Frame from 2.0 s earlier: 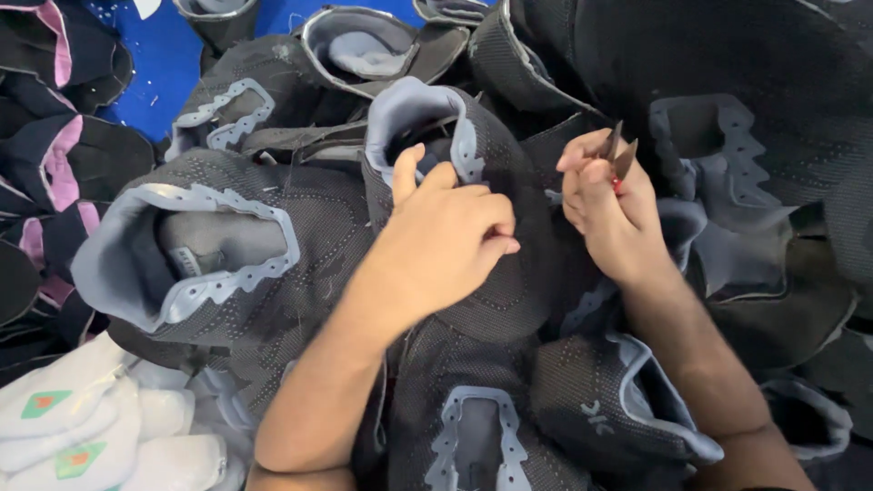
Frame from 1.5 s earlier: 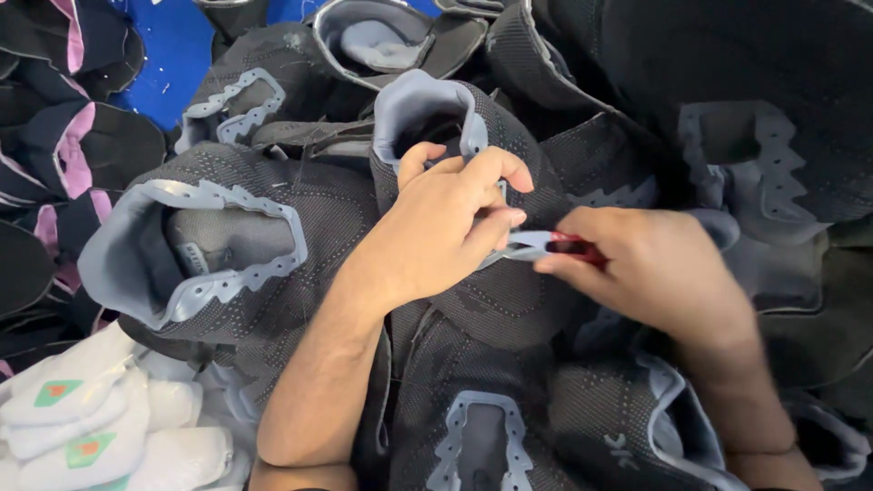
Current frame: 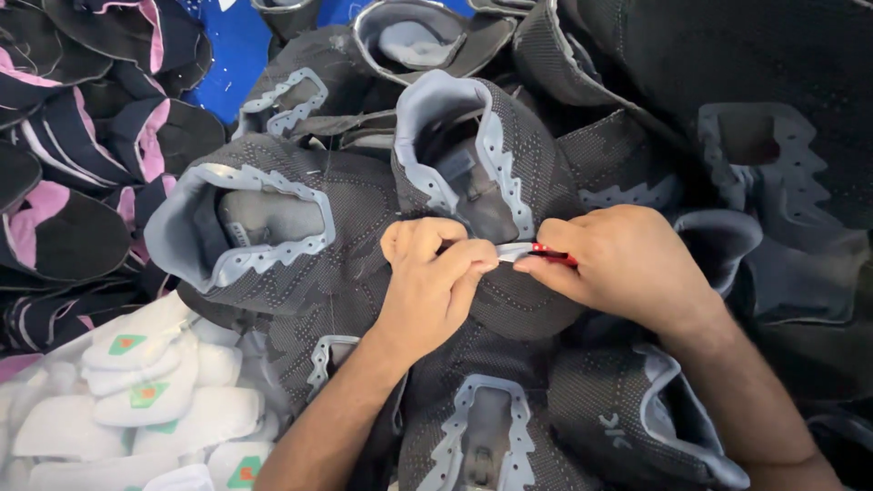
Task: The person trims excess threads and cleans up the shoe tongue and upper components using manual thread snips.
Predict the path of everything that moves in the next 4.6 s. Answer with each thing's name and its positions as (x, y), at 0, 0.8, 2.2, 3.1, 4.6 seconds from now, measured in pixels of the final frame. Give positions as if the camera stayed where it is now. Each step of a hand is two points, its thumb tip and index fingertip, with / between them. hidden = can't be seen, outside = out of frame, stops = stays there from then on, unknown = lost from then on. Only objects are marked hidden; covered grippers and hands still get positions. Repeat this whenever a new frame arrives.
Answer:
red-handled thread snips: (539, 252) (569, 206) (658, 216) (665, 218) (609, 191)
black shoe upper with grey labelled tongue: (488, 198) (501, 206) (543, 191) (552, 187) (534, 198)
left hand: (485, 263)/(491, 260) (491, 229)/(467, 169) (535, 215)/(523, 129) (586, 265)/(625, 251) (535, 174)/(536, 125)
right hand: (522, 271)/(566, 257) (550, 227)/(578, 221) (601, 231)/(640, 210) (590, 205)/(640, 216) (587, 197)/(629, 188)

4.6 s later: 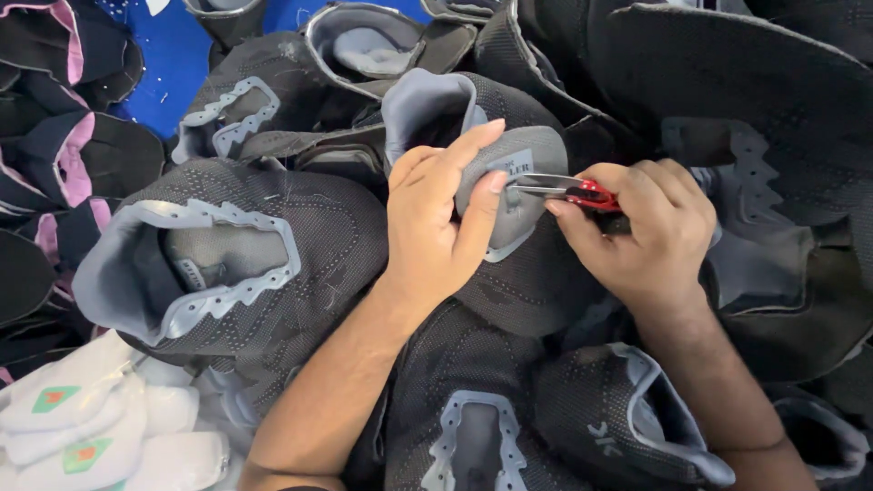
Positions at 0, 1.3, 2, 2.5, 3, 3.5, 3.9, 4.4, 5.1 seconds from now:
black shoe upper with grey labelled tongue: (498, 205) (511, 203) (515, 203) (518, 203) (512, 199) stops
left hand: (497, 180)/(495, 128) (490, 179)/(489, 132) (491, 182)/(491, 135) (514, 209)/(510, 129) (471, 159)/(458, 89) (512, 188)/(518, 158) (512, 196)/(522, 188) (507, 192)/(517, 181) (511, 206)/(522, 197)
right hand: (552, 198)/(593, 187) (551, 216)/(584, 194) (553, 214)/(581, 197) (547, 218)/(584, 197) (548, 214)/(585, 194) (546, 210)/(588, 198) (547, 214)/(583, 192) (545, 211)/(584, 193) (542, 212)/(579, 203)

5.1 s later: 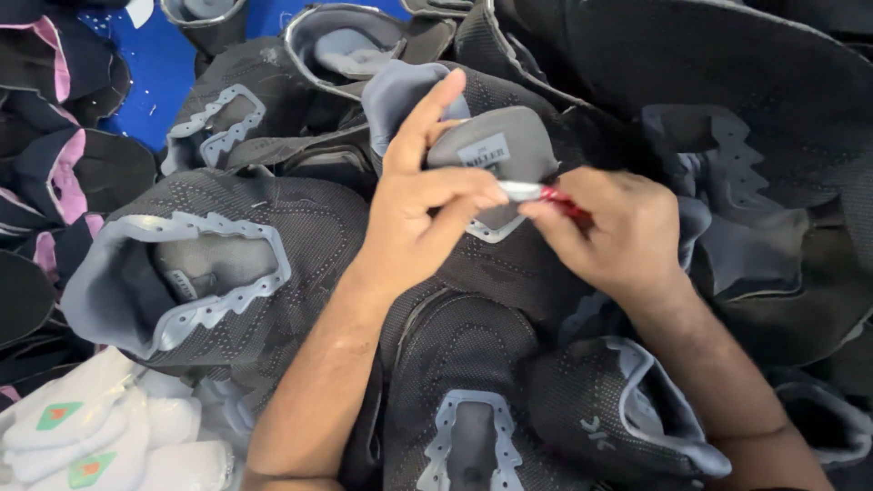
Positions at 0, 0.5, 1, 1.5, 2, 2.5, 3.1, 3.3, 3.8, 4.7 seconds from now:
red-handled thread snips: (543, 195) (561, 164) (552, 185) (550, 190) (562, 169) (553, 187) (552, 189) (559, 190) (579, 178) (588, 154)
left hand: (492, 204)/(501, 194) (512, 222)/(473, 189) (486, 184)/(481, 181) (496, 198)/(493, 192) (484, 189)/(468, 134) (490, 197)/(465, 131) (496, 201)/(466, 121) (503, 206)/(473, 115) (492, 199)/(461, 116) (464, 182)/(433, 120)
right hand: (525, 208)/(562, 197) (539, 184)/(570, 170) (529, 204)/(564, 186) (528, 204)/(570, 194) (543, 188)/(573, 172) (533, 206)/(564, 184) (531, 209)/(564, 188) (545, 202)/(570, 195) (564, 193)/(586, 177) (586, 173)/(591, 165)

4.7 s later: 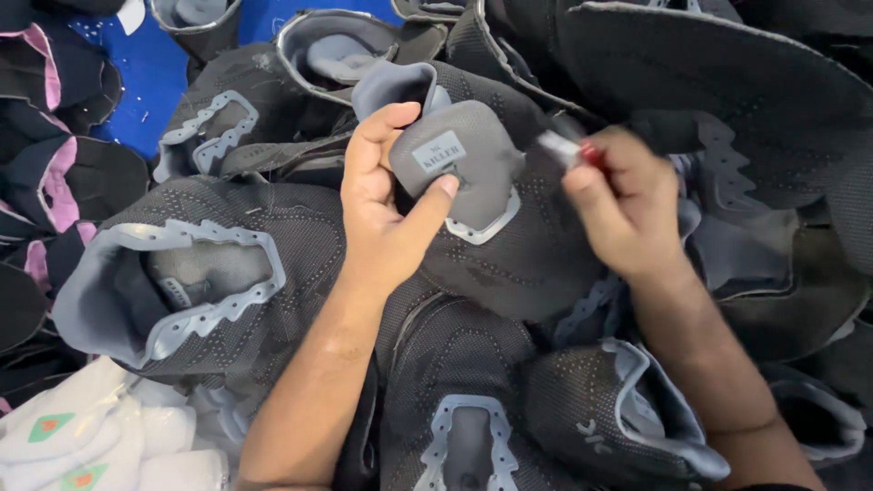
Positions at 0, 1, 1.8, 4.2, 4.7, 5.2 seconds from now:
red-handled thread snips: (576, 153) (644, 251) (622, 198) (685, 194) (684, 178) (673, 176)
black shoe upper with grey labelled tongue: (480, 191) (471, 206) (475, 204) (487, 202) (489, 193) (482, 194)
left hand: (452, 184)/(418, 122) (429, 264)/(418, 250) (432, 197)/(450, 181) unknown
right hand: (574, 171)/(579, 164) (561, 195)/(613, 238) (548, 175)/(603, 206) (578, 179)/(637, 211) (580, 163)/(638, 200) (573, 171)/(632, 204)

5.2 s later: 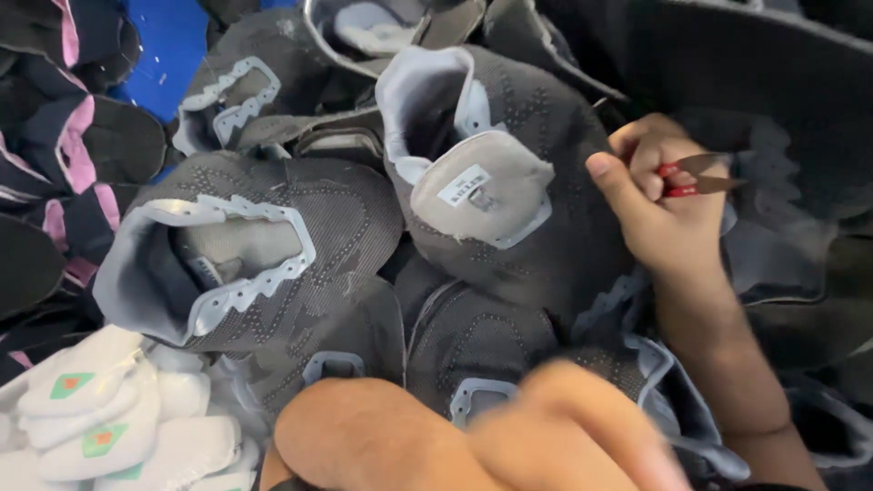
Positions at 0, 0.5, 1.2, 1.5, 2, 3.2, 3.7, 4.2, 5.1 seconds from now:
red-handled thread snips: (690, 176) (692, 169) (767, 140) (762, 206) (719, 204) (646, 169) (704, 201) (674, 180) (629, 173)
black shoe upper with grey labelled tongue: (502, 180) (508, 180) (575, 108) (593, 112) (498, 96) (496, 111) (528, 206) (509, 114) (522, 103)
black shoe upper with grey eyelet trim: (743, 109) (743, 109) (743, 109) (743, 109) (743, 109) (743, 109) (743, 109) (743, 109) (772, 136)
left hand: (551, 417)/(570, 463) (428, 210)/(399, 196) (523, 146)/(504, 102) (500, 138)/(482, 107) (461, 160)/(523, 138) (483, 179)/(501, 141) (505, 226)/(516, 211) (471, 140)/(470, 106) (470, 125)/(473, 88)
right hand: (593, 164)/(647, 201) (596, 168)/(655, 203) (655, 120)/(701, 156) (689, 155)/(718, 198) (630, 182)/(666, 193) (589, 159)/(635, 93) (626, 188)/(637, 185) (603, 162)/(670, 123) (577, 182)/(613, 168)

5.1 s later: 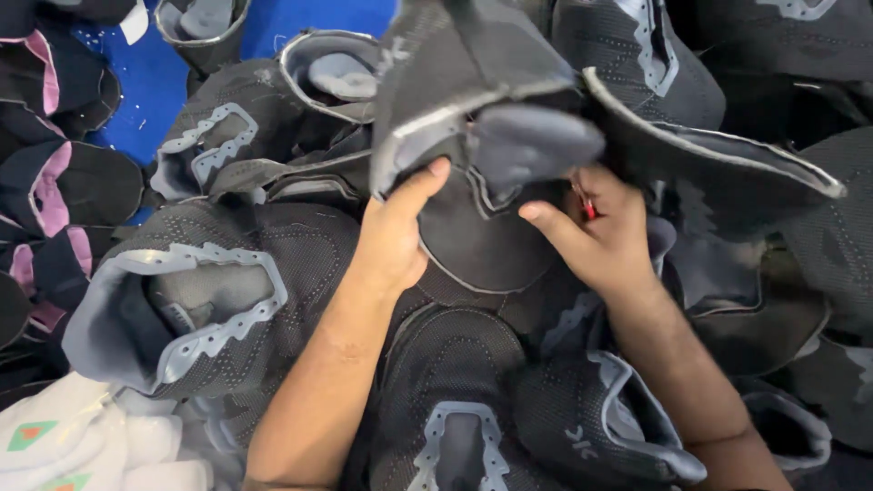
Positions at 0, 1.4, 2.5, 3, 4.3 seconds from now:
red-handled thread snips: (587, 205) (777, 118) (545, 177) stops
black shoe upper with grey labelled tongue: (484, 143) (491, 185) stops
black shoe upper with grey eyelet trim: (707, 170) (710, 122) (692, 185) stops
left hand: (436, 167)/(438, 132) (458, 177)/(479, 137) (480, 183)/(487, 138) (474, 172)/(483, 169) (483, 178)/(475, 137)
right hand: (541, 214)/(572, 200) (785, 98)/(792, 56) (528, 200)/(550, 182) (524, 205)/(549, 188) (527, 207)/(547, 189)

